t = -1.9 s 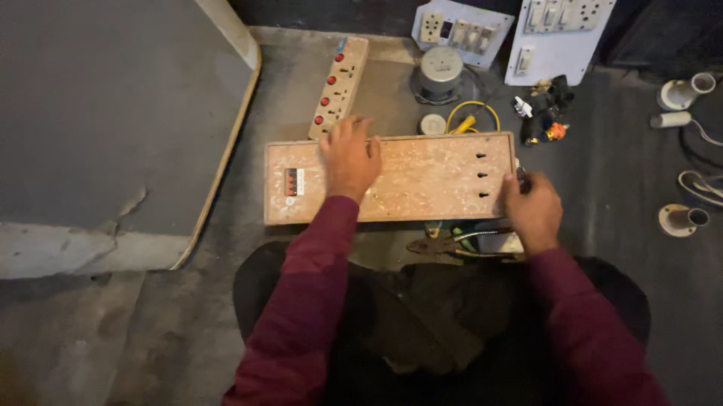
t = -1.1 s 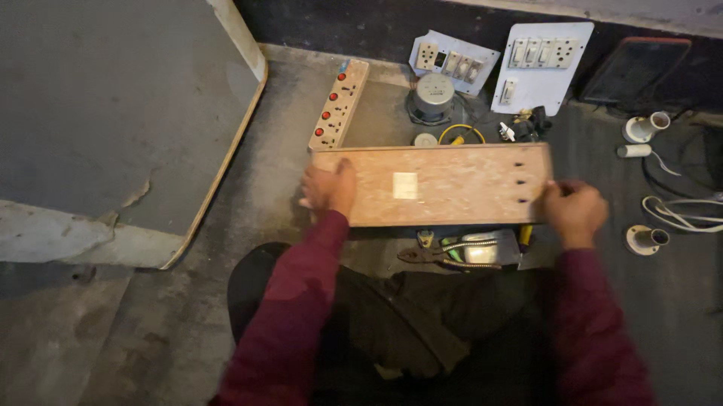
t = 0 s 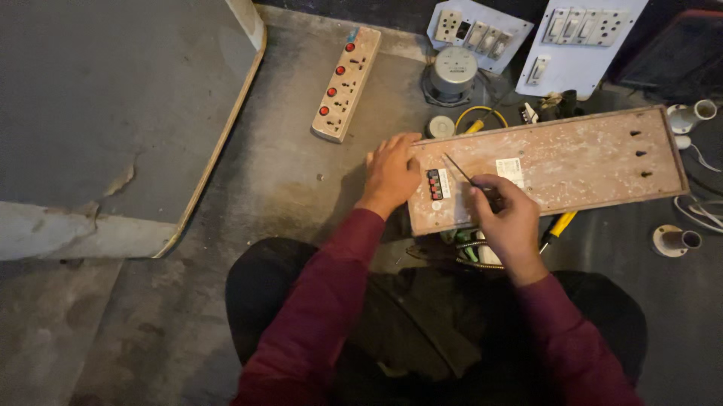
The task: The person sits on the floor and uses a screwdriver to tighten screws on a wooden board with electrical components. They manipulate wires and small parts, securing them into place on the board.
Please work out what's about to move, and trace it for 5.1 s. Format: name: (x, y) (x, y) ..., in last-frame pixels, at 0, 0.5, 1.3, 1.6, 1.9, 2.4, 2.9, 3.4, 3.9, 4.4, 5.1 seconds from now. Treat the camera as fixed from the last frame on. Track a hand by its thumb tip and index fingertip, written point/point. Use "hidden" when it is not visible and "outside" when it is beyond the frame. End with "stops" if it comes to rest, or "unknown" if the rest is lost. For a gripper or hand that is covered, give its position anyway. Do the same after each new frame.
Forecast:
long wooden board with terminals: (544, 170) (544, 169) (535, 156) stops
dark-handled screwdriver: (473, 183) (456, 164) (431, 135) (427, 134) (428, 108) (431, 111) (428, 103) (429, 106) (420, 106) (412, 105) (411, 108)
left hand: (413, 160)/(417, 134) (419, 155)/(420, 138) (415, 162)/(416, 139) (415, 157)/(418, 138) (430, 145)/(432, 132) (425, 138)/(428, 132) (424, 132)/(424, 120) (427, 134)/(431, 121) (414, 130)/(417, 129) (414, 125)/(412, 117) (412, 128)/(411, 114)
right hand: (472, 191)/(476, 180) (452, 168)/(453, 158) (430, 137)/(457, 122) (435, 134)/(425, 134) (419, 100)/(421, 97) (432, 59)/(438, 101) (453, 54)/(439, 91) (432, 52)/(441, 89) (426, 52)/(430, 82) (395, 55)/(410, 93) (398, 56)/(414, 92)

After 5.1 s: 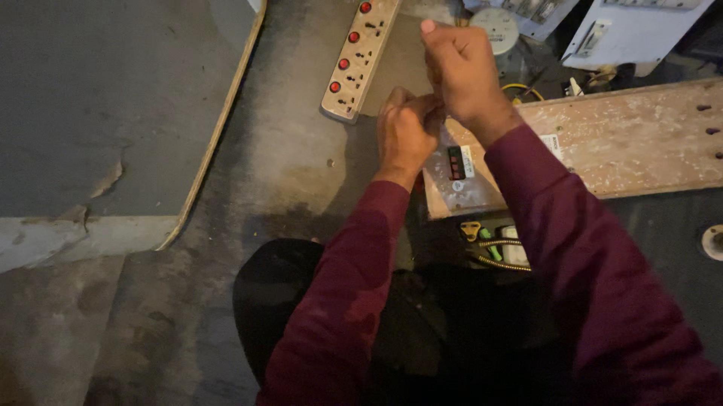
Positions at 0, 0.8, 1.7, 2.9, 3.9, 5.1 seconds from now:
dark-handled screwdriver: (443, 96) (456, 90) hidden hidden hidden (461, 92)
left hand: (439, 114)/(439, 98) (448, 111)/(454, 100) (435, 113)/(439, 100) (433, 115)/(437, 107) (435, 120)/(440, 97) (432, 112)/(436, 109)
right hand: (430, 30)/(447, 75) (473, 22)/(473, 70) (455, 44)/(455, 85) (441, 39)/(435, 69) (458, 34)/(456, 72) (471, 18)/(475, 53)

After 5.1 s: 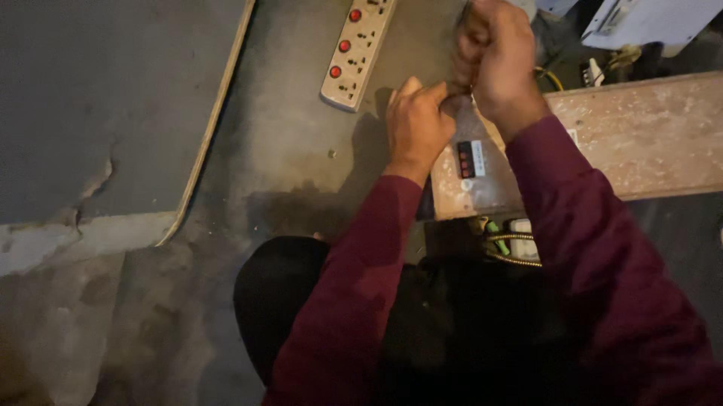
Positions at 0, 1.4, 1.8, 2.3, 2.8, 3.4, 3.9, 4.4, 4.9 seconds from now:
dark-handled screwdriver: (473, 85) (501, 200) (497, 201) (495, 206) (496, 222) (490, 227) (493, 219) (491, 214) (484, 218)
left hand: (441, 103)/(445, 100) (468, 204)/(473, 199) (475, 210)/(481, 204) (459, 204)/(478, 200) (457, 214)/(473, 206) (468, 225)/(472, 216) (460, 215)/(484, 204) (450, 214)/(469, 205) (455, 217)/(470, 212)
right hand: (489, 1)/(491, 40) (539, 146)/(527, 176) (536, 149)/(520, 178) (536, 158)/(513, 185) (526, 199)/(503, 215) (509, 199)/(505, 224) (510, 202)/(494, 204) (520, 189)/(515, 213) (503, 201)/(489, 223)

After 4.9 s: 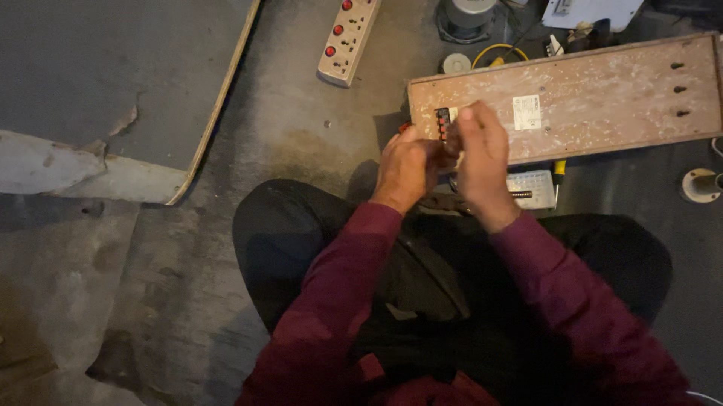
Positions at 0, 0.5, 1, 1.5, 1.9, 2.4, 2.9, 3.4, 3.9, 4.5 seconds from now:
dark-handled screwdriver: (455, 139) (462, 142) (462, 139) (472, 141) (455, 136) (458, 142) (450, 142) (479, 147) (468, 134) (467, 144)
left hand: (436, 160)/(448, 153) (434, 164)/(440, 161) (441, 160)/(452, 155) (451, 164)/(453, 153) (444, 157)/(452, 151) (433, 167)/(450, 151) (438, 158)/(444, 151) (443, 161)/(456, 153) (449, 158)/(452, 149) (454, 159)/(451, 152)
right hand: (469, 117)/(460, 145) (488, 114)/(486, 150) (481, 107)/(468, 136) (502, 96)/(504, 135) (474, 103)/(461, 135) (480, 117)/(482, 155) (463, 124)/(452, 142) (472, 145)/(477, 136) (469, 137)/(469, 119) (464, 146)/(464, 132)

